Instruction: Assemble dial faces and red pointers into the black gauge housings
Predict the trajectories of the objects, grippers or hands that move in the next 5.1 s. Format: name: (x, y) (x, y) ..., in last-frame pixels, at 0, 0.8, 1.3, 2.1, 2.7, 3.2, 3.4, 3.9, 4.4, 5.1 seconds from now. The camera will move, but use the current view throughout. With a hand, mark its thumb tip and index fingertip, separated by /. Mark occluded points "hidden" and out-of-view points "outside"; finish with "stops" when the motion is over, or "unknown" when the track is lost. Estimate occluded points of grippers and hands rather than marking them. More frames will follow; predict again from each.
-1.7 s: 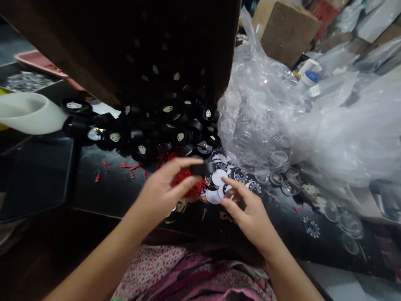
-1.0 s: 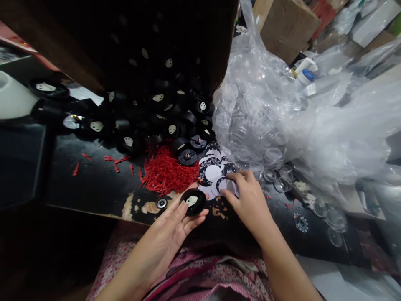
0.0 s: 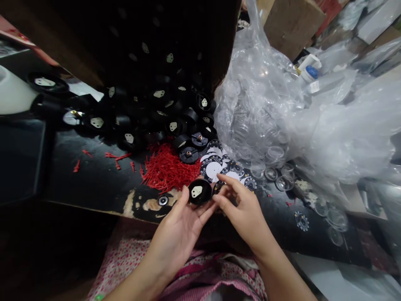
black gauge housing: (199, 192) (210, 201) (186, 212) (181, 192) (195, 191) (195, 195) (193, 198) (197, 197) (204, 196) (208, 195)
printed dial face: (219, 188) (212, 203) (188, 212) (182, 192) (196, 192) (197, 196) (197, 197) (198, 200) (203, 198) (209, 195)
red pointer: hidden hidden hidden hidden (195, 199) (198, 200) (198, 199) (200, 198) (204, 197) (208, 195)
left hand: (190, 185)/(205, 178) (207, 199)/(212, 187) (191, 215)/(192, 199) (182, 193)/(189, 189) (194, 192)/(191, 176) (200, 198)/(199, 188) (199, 204)/(199, 193) (200, 201)/(202, 184) (200, 197)/(203, 190) (200, 191)/(214, 190)
right hand: (213, 196)/(212, 177) (216, 193)/(221, 197) (204, 205)/(197, 197) (201, 191)/(200, 192) (204, 198)/(205, 205) (205, 201)/(206, 208) (205, 205)/(206, 215) (207, 202)/(205, 200) (208, 197)/(207, 200) (257, 170)/(255, 162)

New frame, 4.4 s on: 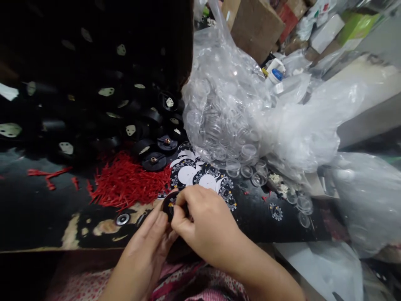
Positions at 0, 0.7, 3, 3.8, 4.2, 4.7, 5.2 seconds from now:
printed dial face: (172, 209) (180, 205) hidden hidden hidden hidden hidden
black gauge housing: (66, 150) (66, 150) (2, 155) (168, 203) (171, 200) (179, 207) (136, 214)
printed dial face: hidden hidden (200, 182) (184, 201) (172, 202) (179, 208) (134, 214)
left hand: (168, 208)/(174, 199) (169, 201)/(186, 198) (42, 155)/(8, 133) (154, 197)/(168, 189) (164, 204)/(168, 189) (169, 212)/(177, 195) (138, 214)/(143, 201)
right hand: (178, 207)/(177, 211) (233, 170)/(231, 162) (193, 195)/(192, 190) (186, 205)/(182, 194) (179, 197)/(189, 208) (180, 204)/(195, 213) (172, 198)/(171, 201)

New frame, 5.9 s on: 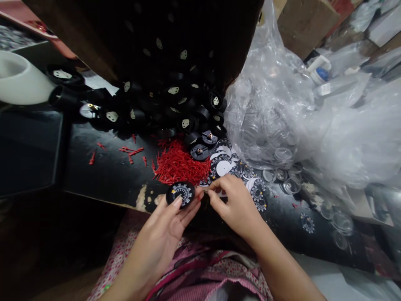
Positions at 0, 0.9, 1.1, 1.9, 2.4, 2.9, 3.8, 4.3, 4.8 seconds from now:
black gauge housing: (180, 195) (193, 188) (205, 191) (202, 197) (210, 194) (216, 197) (220, 201) (206, 213) hidden
printed dial face: (181, 195) (194, 187) (207, 191) hidden hidden (217, 198) (221, 200) hidden hidden
red pointer: (207, 189) (202, 200) (206, 197) hidden hidden (217, 199) hidden hidden hidden
clear plastic gauge cover: hidden hidden hidden hidden hidden hidden (225, 198) (208, 210) hidden
left hand: (185, 194)/(191, 188) (195, 193)/(192, 177) (208, 195)/(208, 183) (204, 204)/(203, 194) (206, 200)/(208, 182) (210, 199)/(213, 185) (224, 198)/(223, 185) (209, 220)/(214, 202) (134, 229)/(137, 210)
right hand: (207, 195)/(207, 198) (211, 200)/(210, 206) (212, 198)/(212, 206) (212, 204)/(217, 217) (216, 196)/(213, 200) (261, 178)/(260, 179) (233, 198)/(223, 185) (212, 187)/(212, 201) (218, 191)/(212, 191)

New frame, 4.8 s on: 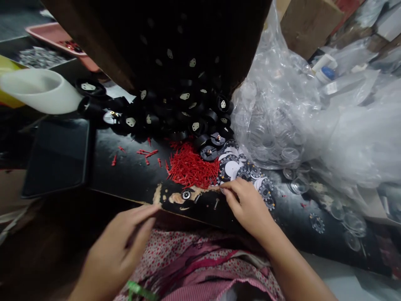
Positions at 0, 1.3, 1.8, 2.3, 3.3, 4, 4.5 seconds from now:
black gauge housing: hidden hidden hidden hidden (138, 158) (213, 200) (214, 203)
printed dial face: hidden hidden hidden hidden hidden (244, 174) (243, 182)
left hand: (152, 224)/(154, 207) (198, 206)/(208, 190) unknown
right hand: (226, 190)/(221, 190) (241, 188)/(241, 190) (288, 193)/(283, 193) (252, 192)/(243, 193) (254, 194)/(248, 192) (247, 183)/(246, 168) (245, 182)/(244, 175)

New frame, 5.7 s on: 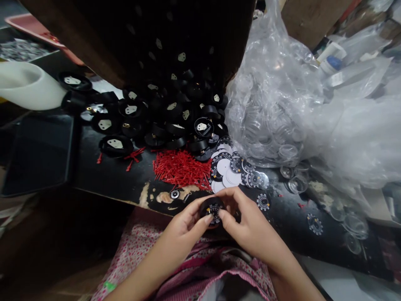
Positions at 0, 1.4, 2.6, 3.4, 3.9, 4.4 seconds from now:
black gauge housing: (212, 212) (192, 196) (201, 205) (208, 191) (213, 191) (218, 195)
printed dial face: (214, 213) (193, 197) hidden hidden (214, 191) (219, 195)
left hand: (214, 212)/(217, 197) (190, 193)/(193, 185) (201, 212)/(206, 190) (209, 199)/(206, 184) (206, 188)/(212, 179) (219, 192)/(223, 181)
right hand: (221, 211)/(215, 198) (213, 196)/(215, 203) (206, 209)/(217, 224) (216, 196)/(214, 199) (263, 151)/(260, 146) (227, 188)/(221, 183)

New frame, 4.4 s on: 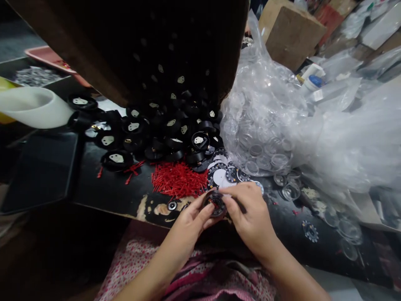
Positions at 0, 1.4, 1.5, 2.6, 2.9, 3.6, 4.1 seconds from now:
black gauge housing: (117, 160) (136, 186) (170, 208) (207, 203) (206, 202) (212, 208) (209, 205)
printed dial face: hidden (233, 174) (234, 175) (214, 209) (213, 209) (215, 211) (226, 205)
left hand: (215, 202)/(219, 192) (139, 177)/(140, 178) (172, 195)/(172, 195) (199, 200)/(206, 190) (199, 203)/(204, 190) (211, 209)/(214, 195) (204, 201)/(213, 199)
right hand: (222, 198)/(217, 193) (231, 184)/(234, 170) (231, 178)/(233, 169) (222, 203)/(210, 198) (221, 203)/(218, 200) (218, 203)/(222, 205) (229, 195)/(234, 195)

